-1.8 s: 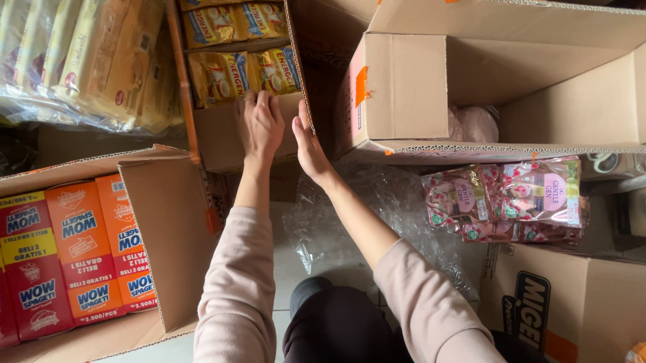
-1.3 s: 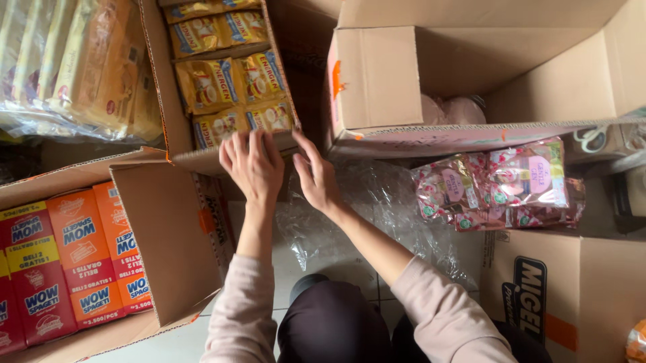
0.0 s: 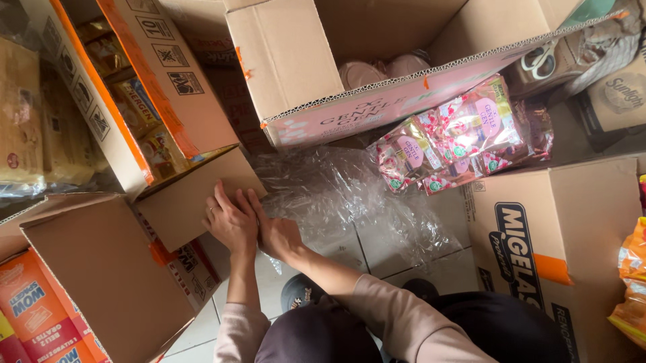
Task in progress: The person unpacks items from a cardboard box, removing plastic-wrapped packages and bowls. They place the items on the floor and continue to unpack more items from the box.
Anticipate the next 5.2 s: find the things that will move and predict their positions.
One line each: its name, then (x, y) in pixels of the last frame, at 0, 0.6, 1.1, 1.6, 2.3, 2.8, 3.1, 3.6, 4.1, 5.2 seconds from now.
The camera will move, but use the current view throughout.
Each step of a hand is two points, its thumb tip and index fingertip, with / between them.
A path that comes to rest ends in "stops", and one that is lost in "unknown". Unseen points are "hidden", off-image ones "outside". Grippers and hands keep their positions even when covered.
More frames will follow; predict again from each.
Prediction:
Energen carton with orange tape: (146, 111) (130, 93) stops
pink Gentle Gen cardboard box: (389, 50) (389, 50) (389, 50) (394, 44) (384, 55) (384, 79) (383, 86) (398, 100) (395, 107) (397, 107)
left hand: (239, 192)/(219, 183) (289, 170)/(289, 157) (421, 86)/(420, 47) (403, 128)/(383, 94) (412, 145)/(371, 85) (407, 163)/(375, 110) (407, 174)/(378, 123) (408, 183)/(384, 142) (403, 193)/(383, 152) (403, 196)/(375, 155)
right hand: (257, 228)/(257, 190) (300, 159)/(286, 131) (438, 54)/(444, 27) (440, 103)/(440, 93) (423, 135)/(425, 118) (414, 95)/(414, 91) (382, 93)/(386, 81) (320, 109)/(311, 88) (320, 110)/(314, 81) (324, 101)/(326, 81)

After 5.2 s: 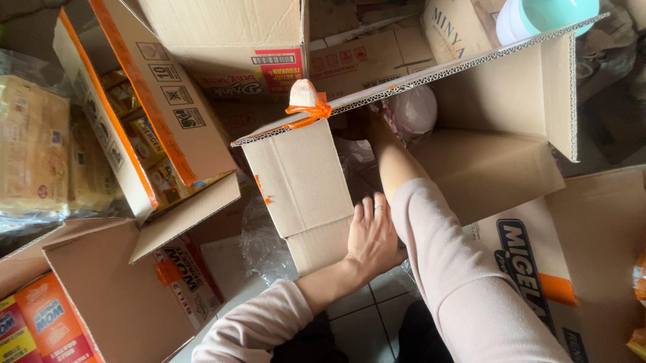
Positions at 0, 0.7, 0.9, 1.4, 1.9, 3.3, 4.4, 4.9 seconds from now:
pink Gentle Gen cardboard box: (404, 151) (406, 152) (401, 148) (397, 135) (402, 135) (419, 138) stops
strip of pink floral sachets: hidden hidden hidden hidden (385, 119) (435, 240) (369, 291) (369, 278)
clear plastic wrapper bag: hidden hidden hidden (366, 129) (382, 126) (436, 235) (369, 289) (368, 273)
pale pink plastic bowl: hidden hidden hidden (363, 131) (377, 133) hidden hidden hidden
left hand: (409, 245)/(382, 201) (415, 245)/(386, 194) (410, 243)/(385, 195) (406, 236)/(384, 175) (412, 236)/(386, 171) (366, 248)/(394, 212) (351, 241)/(355, 245) (362, 229)/(359, 207)
right hand: (333, 132)/(336, 110) (343, 110)/(345, 106) (349, 106)/(345, 94) (369, 103)/(353, 104) (393, 113)/(390, 111) outside/(496, 362) (405, 312)/(416, 291) (374, 272)/(387, 267)

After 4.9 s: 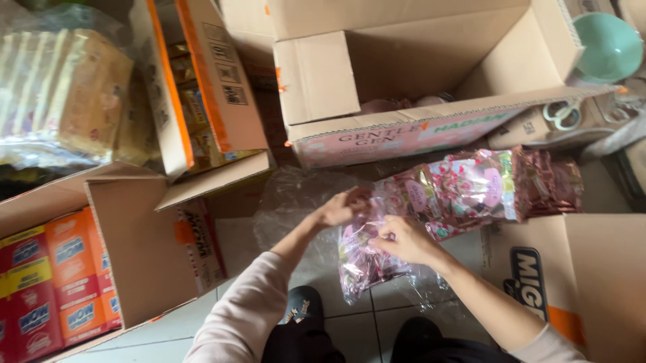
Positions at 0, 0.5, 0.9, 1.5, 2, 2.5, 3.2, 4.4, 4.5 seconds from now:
strip of pink floral sachets: (368, 252) (345, 245) (342, 248) (342, 247) (353, 232) (351, 226) (355, 217) stops
clear plastic wrapper bag: (368, 247) (347, 240) (345, 242) (345, 242) (354, 224) (355, 220) (359, 211) stops
left hand: (369, 205)/(369, 191) (373, 200)/(366, 195) (362, 208)/(361, 200) (364, 210)/(358, 205) (354, 201)/(354, 193) (353, 196)/(353, 190) (358, 186)/(355, 181) (361, 200)/(351, 194) (363, 200)/(354, 200)
right hand: (374, 242)/(387, 242) (354, 235)/(364, 232) (352, 233)/(361, 231) (350, 235)/(357, 232) (360, 232)/(365, 233) (359, 236)/(365, 236) (358, 227)/(372, 226) (368, 225)/(370, 223) (368, 227)/(369, 220)

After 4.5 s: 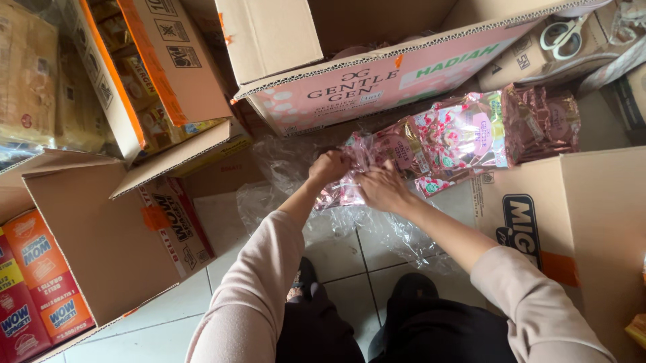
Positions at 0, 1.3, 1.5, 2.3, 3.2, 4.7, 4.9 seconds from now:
strip of pink floral sachets: (343, 182) (335, 159) (340, 158) (347, 167) (354, 172) (516, 100) (565, 88)
clear plastic wrapper bag: (348, 173) (356, 155) (358, 152) (354, 160) (348, 168) (315, 161) (349, 156)
left hand: (350, 160)/(341, 161) (314, 123)/(313, 128) (318, 120)/(317, 129) (335, 138)/(340, 142) (290, 140)/(293, 147) (238, 154)/(226, 157) (304, 144)/(279, 134)
right hand: (357, 188)/(358, 181) (406, 144)/(409, 145) (406, 138)/(415, 129) (361, 163)/(363, 138) (394, 174)/(391, 174) (556, 135)/(537, 122) (599, 127)/(588, 106)

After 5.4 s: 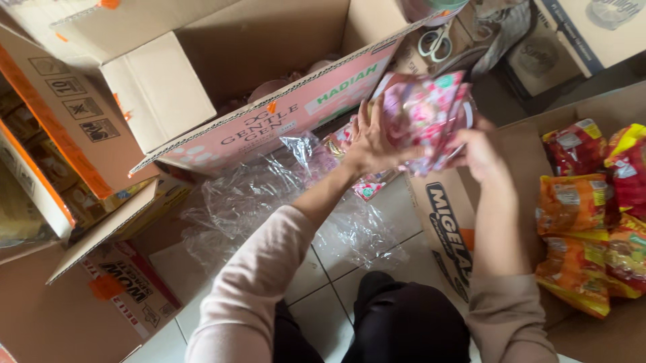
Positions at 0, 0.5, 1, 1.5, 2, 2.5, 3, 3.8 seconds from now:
pink Gentle Gen cardboard box: (257, 76) (257, 76) (257, 76) (257, 76) (257, 76) (257, 76) (257, 76) (280, 94)
strip of pink floral sachets: (424, 121) (399, 143) (406, 82) (531, 51) (367, 140) (361, 146) (351, 144) (351, 144)
pale pink plastic bowl: hidden (434, 147) (476, 108) (505, 68) (533, 31) outside outside outside
left hand: (427, 159)/(376, 92) (400, 144)/(379, 114) (383, 48)/(397, 39) outside (368, 128)/(364, 120) (348, 149)/(310, 141) (380, 153)/(386, 122) (323, 158)/(278, 118)
right hand: (455, 139)/(449, 112) (432, 158)/(430, 120) (479, 120)/(469, 95) (529, 78)/(556, 54) (543, 57)/(552, 52) outside (440, 23)/(439, 18) (288, 105)/(279, 87)

